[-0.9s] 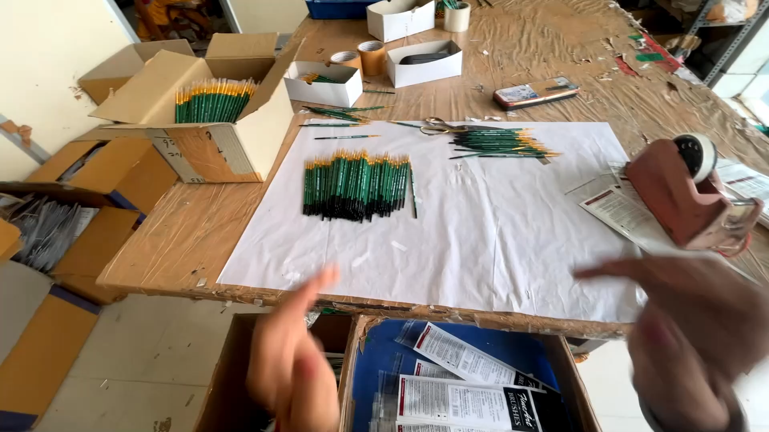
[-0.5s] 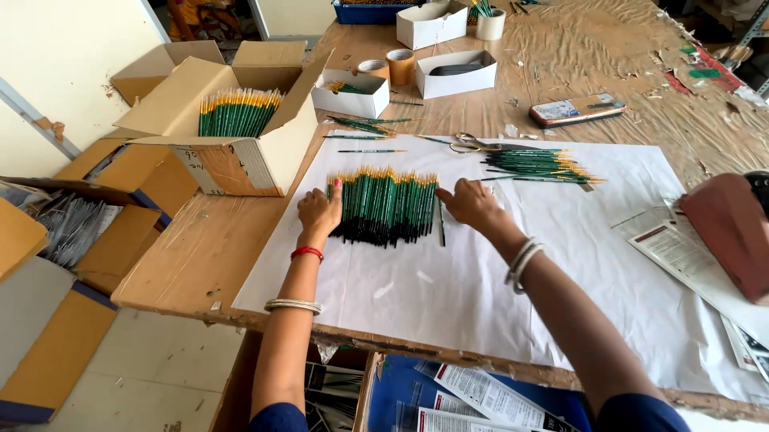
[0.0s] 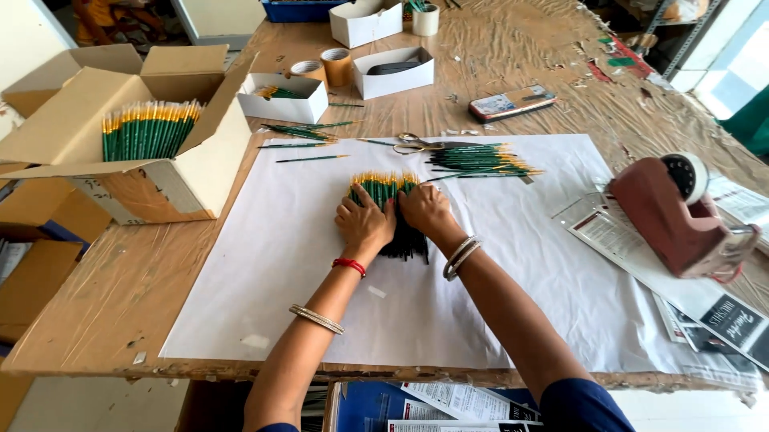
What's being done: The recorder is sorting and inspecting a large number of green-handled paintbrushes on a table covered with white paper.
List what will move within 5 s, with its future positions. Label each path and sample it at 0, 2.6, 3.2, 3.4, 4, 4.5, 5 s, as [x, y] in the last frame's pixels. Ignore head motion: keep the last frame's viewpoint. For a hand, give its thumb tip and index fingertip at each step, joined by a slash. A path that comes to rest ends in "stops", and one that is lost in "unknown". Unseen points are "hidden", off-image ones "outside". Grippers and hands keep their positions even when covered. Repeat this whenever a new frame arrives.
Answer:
large pile of green paintbrushes: [390, 214] [427, 237] stops
thick bunch of green paintbrushes: hidden [528, 312] [512, 300] [510, 298] [512, 297] [507, 297] [505, 299]
right hand: [395, 198]/[416, 195] [510, 315]/[498, 314] [495, 336]/[489, 320] [494, 334]/[489, 315] [492, 338]/[487, 327] [489, 341]/[486, 327] [486, 341]/[483, 327]

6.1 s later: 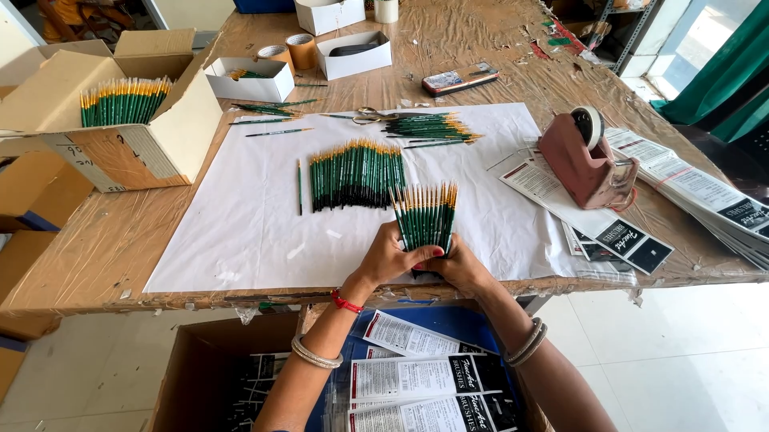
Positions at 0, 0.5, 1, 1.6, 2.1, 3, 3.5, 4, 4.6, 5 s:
thick bunch of green paintbrushes: [425, 224] [427, 225] [428, 236] [436, 267] [460, 255] stops
single green paintbrush: hidden hidden [395, 178] [359, 188] [340, 176] [338, 176] [336, 173] [338, 160] stops
left hand: [440, 250]/[439, 237] [424, 233]/[427, 219] [397, 186]/[400, 179] [363, 197]/[370, 193] [344, 193]/[351, 172] [347, 192]/[353, 170] [344, 190]/[352, 168] [344, 194]/[353, 153] stops
right hand: [415, 263]/[411, 253] [414, 263]/[410, 256] [416, 268]/[407, 260] [422, 283]/[411, 279] [437, 280]/[424, 276] [442, 282]/[430, 276] stops

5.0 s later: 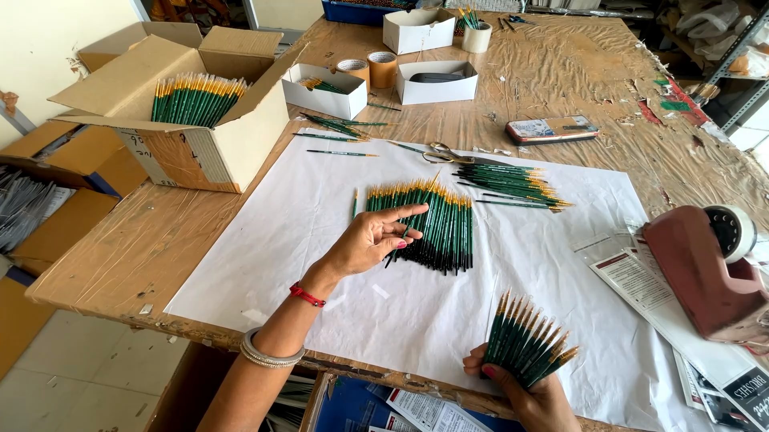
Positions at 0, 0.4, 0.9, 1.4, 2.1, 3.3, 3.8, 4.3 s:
thick bunch of green paintbrushes: [524, 344] [524, 345] [524, 346] [524, 346] [521, 340] [520, 327] [521, 323] [527, 325]
single green paintbrush: [412, 221] [411, 221] [412, 221] [412, 221] [352, 169] stops
left hand: [400, 241]/[423, 207] [401, 241]/[424, 209] [402, 242]/[424, 208] [402, 242]/[424, 208] [335, 194]/[350, 156] [535, 367]/[541, 355] [522, 329]/[522, 302] [493, 297]/[497, 287]
right hand: [491, 367]/[479, 353] [491, 367]/[479, 355] [490, 368]/[478, 355] [491, 368]/[478, 355] [491, 366]/[479, 351] [489, 364]/[492, 340] [490, 359]/[486, 348] [493, 359]/[486, 346]

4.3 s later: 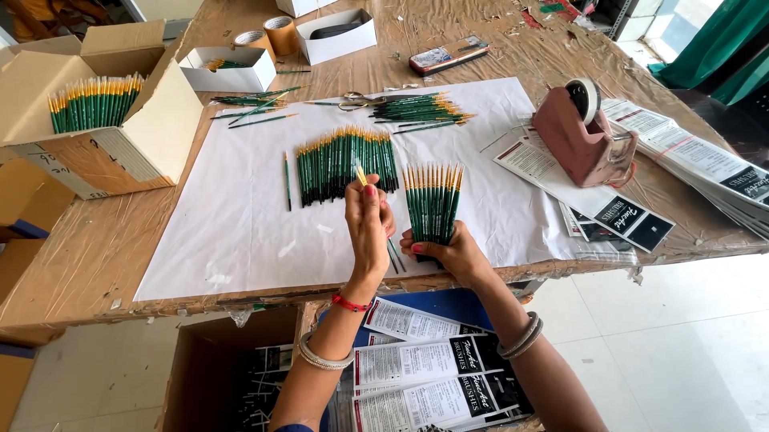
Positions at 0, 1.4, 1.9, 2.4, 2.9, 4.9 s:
thick bunch of green paintbrushes: [431, 212] [442, 210] [443, 213] [443, 217] [450, 212] [388, 147]
slim bundle of green paintbrushes: [373, 210] [385, 206] [386, 204] [409, 207] [343, 232] [199, 234]
left hand: [388, 190]/[393, 184] [399, 185]/[404, 183] [400, 182]/[408, 183] [437, 202]/[433, 200] [352, 221]/[352, 243] unknown
right hand: [412, 247]/[406, 239] [415, 248]/[405, 231] [415, 248]/[403, 231] [420, 250]/[412, 245] [421, 240]/[405, 238] [383, 150]/[405, 147]

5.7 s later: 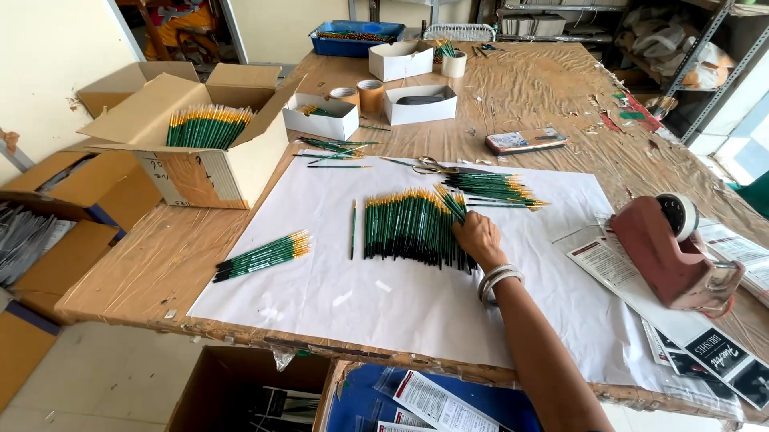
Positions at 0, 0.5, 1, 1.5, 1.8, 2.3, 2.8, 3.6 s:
thick bunch of green paintbrushes: [458, 214] [543, 209] [505, 327] [497, 316] [490, 316] stops
right hand: [454, 224]/[468, 226] [510, 226]/[502, 209] [484, 353]/[473, 352] [477, 350]/[471, 337] [470, 358]/[468, 338] stops

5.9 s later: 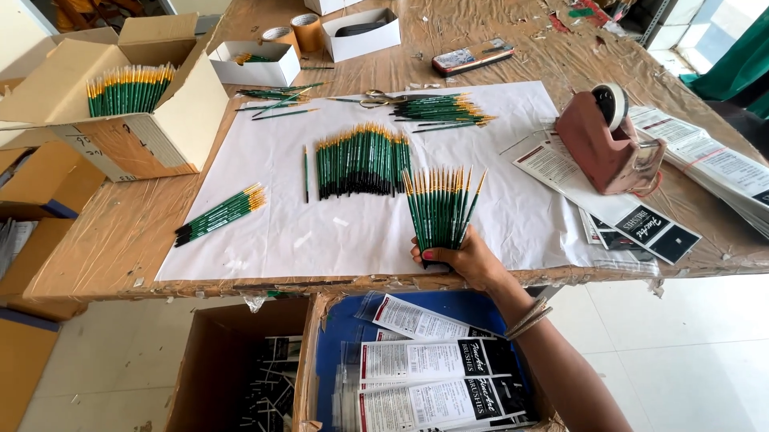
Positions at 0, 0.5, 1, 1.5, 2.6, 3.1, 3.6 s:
left hand: [418, 400]/[412, 373] [412, 204]/[410, 198] [400, 198]/[409, 200] [425, 204]/[421, 204] [416, 197]/[426, 210] [426, 205]/[431, 204] [429, 219]/[430, 203]

